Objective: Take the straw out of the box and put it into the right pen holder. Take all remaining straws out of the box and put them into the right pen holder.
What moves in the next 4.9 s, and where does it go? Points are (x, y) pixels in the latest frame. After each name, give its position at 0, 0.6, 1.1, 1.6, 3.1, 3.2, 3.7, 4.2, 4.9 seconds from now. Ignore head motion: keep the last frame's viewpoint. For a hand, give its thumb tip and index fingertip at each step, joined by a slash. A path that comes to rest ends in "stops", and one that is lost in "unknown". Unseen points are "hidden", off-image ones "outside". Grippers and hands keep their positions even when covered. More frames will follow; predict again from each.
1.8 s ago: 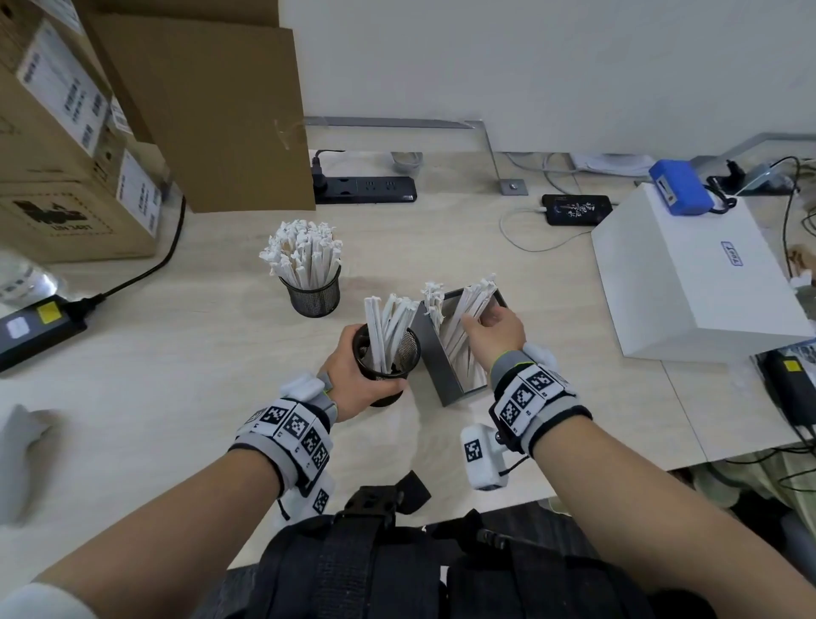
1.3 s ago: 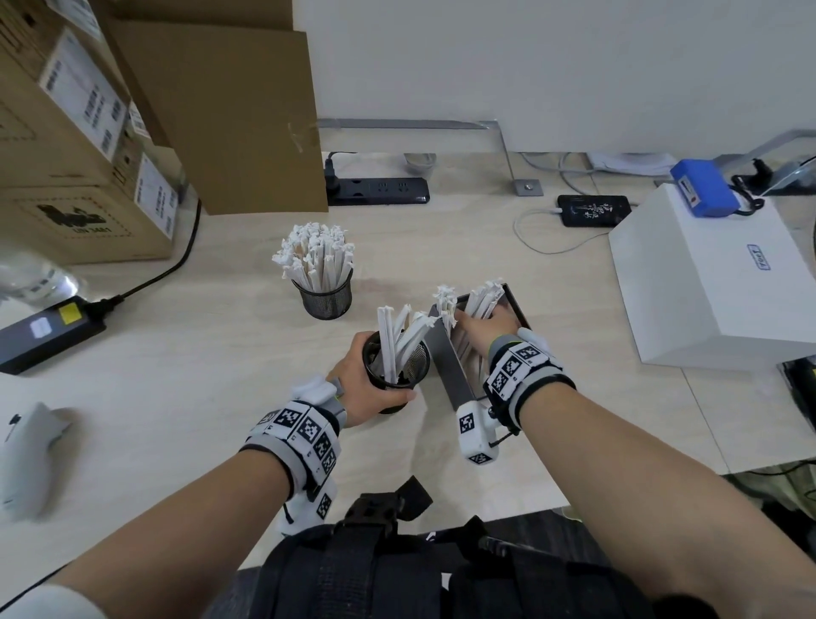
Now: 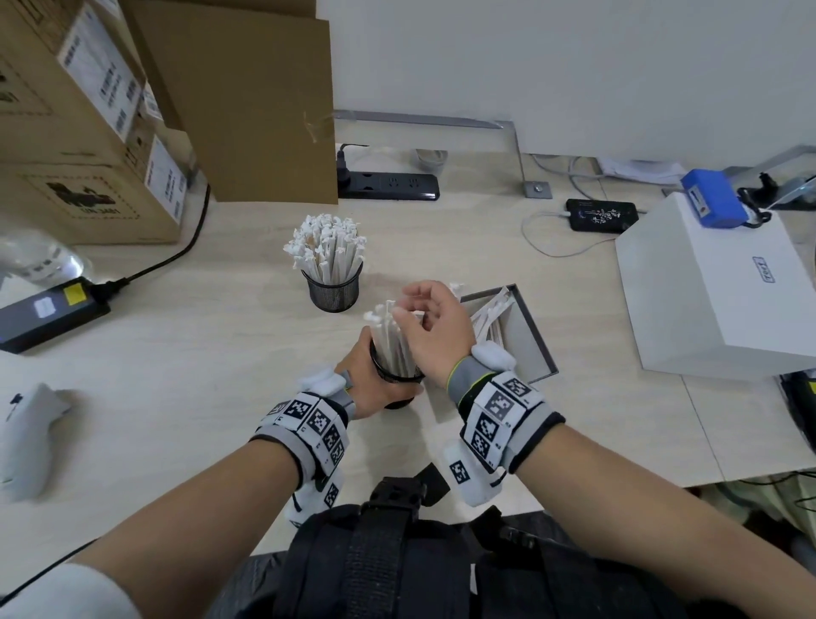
black mesh pen holder: (396, 371) (402, 367) (401, 367) (401, 367) (397, 370) (386, 356) (372, 352) (377, 352) (367, 340)
gray open box: (502, 338) (502, 338) (502, 338) (502, 338) (502, 338) (502, 338) (502, 338) (495, 349) (541, 261)
bunch of white wrapped straws: (487, 316) (472, 326) (461, 310) (481, 311) (403, 328) hidden hidden hidden hidden
bunch of white wrapped straws: hidden hidden hidden hidden (486, 330) (486, 330) (486, 330) (486, 330) (489, 259)
left hand: (419, 386)/(388, 334) (420, 386)/(386, 327) (420, 387)/(386, 327) (420, 387)/(386, 327) (420, 365)/(384, 313) (416, 359)/(377, 306) (397, 363)/(357, 315) (405, 376)/(353, 298) (440, 275)/(398, 242)
right hand: (394, 309)/(401, 296) (454, 307)/(497, 308) (433, 321)/(444, 312) (459, 293)/(462, 308) (413, 302)/(426, 272) (435, 289)/(445, 262) (460, 334)/(469, 320) (456, 369)/(465, 366) (499, 342)/(476, 322)

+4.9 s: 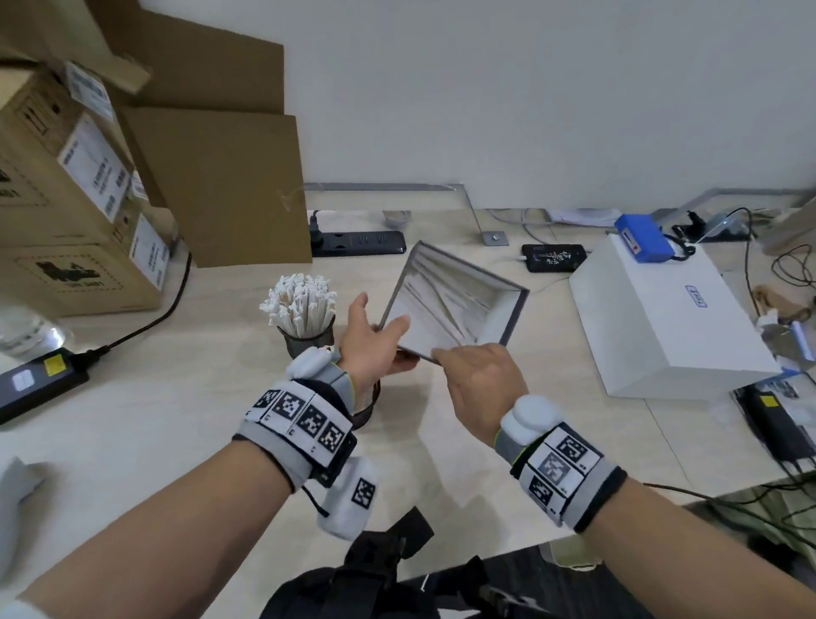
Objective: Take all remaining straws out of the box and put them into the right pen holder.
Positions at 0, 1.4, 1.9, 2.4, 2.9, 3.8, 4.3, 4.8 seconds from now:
gray open box: (454, 305) (479, 315) (482, 326) (487, 333) (484, 336) (486, 355) (474, 371) (466, 363)
bunch of white wrapped straws: (444, 304) (452, 319) (456, 319) (459, 329) (454, 339) (463, 349) (472, 358) (451, 381)
left hand: (403, 320)/(365, 293) (417, 337)/(414, 286) (423, 345)/(423, 296) (433, 350)/(439, 312) (432, 354)/(438, 322) (433, 369)/(440, 336) (428, 380)/(438, 368) (432, 385)/(429, 363)
right hand: (462, 378)/(440, 361) (431, 339)/(450, 321) (444, 337)/(461, 327) (449, 338)/(465, 344) (442, 351)/(463, 364) (450, 363)/(460, 373) (455, 378)/(464, 383) (450, 400)/(464, 397)

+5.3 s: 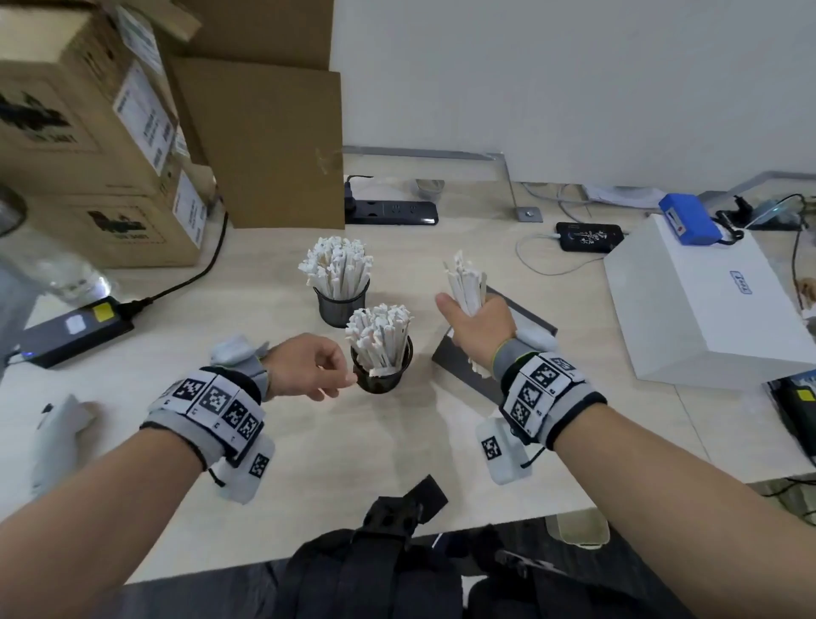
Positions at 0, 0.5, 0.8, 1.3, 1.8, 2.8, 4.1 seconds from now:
black mesh pen holder: (380, 365) (382, 359) (392, 386) (379, 363) (350, 335) (378, 270) (353, 263)
black mesh pen holder: (342, 304) (342, 304) (342, 304) (342, 304) (342, 304) (341, 295) (279, 260)
bunch of white wrapped straws: (469, 304) (463, 311) (453, 285) (394, 321) hidden hidden hidden
left hand: (356, 380)/(343, 377) (403, 379)/(377, 327) (414, 382)/(404, 342) (406, 367)/(382, 314) (369, 348)/(346, 293) (355, 304)/(321, 250) (350, 294)/(346, 255)
right hand: (437, 294)/(454, 319) (444, 279)/(434, 316) (438, 243)/(429, 279) (367, 286)/(385, 242) (333, 342)/(378, 262) (360, 259)/(410, 208) (392, 303)/(422, 259)

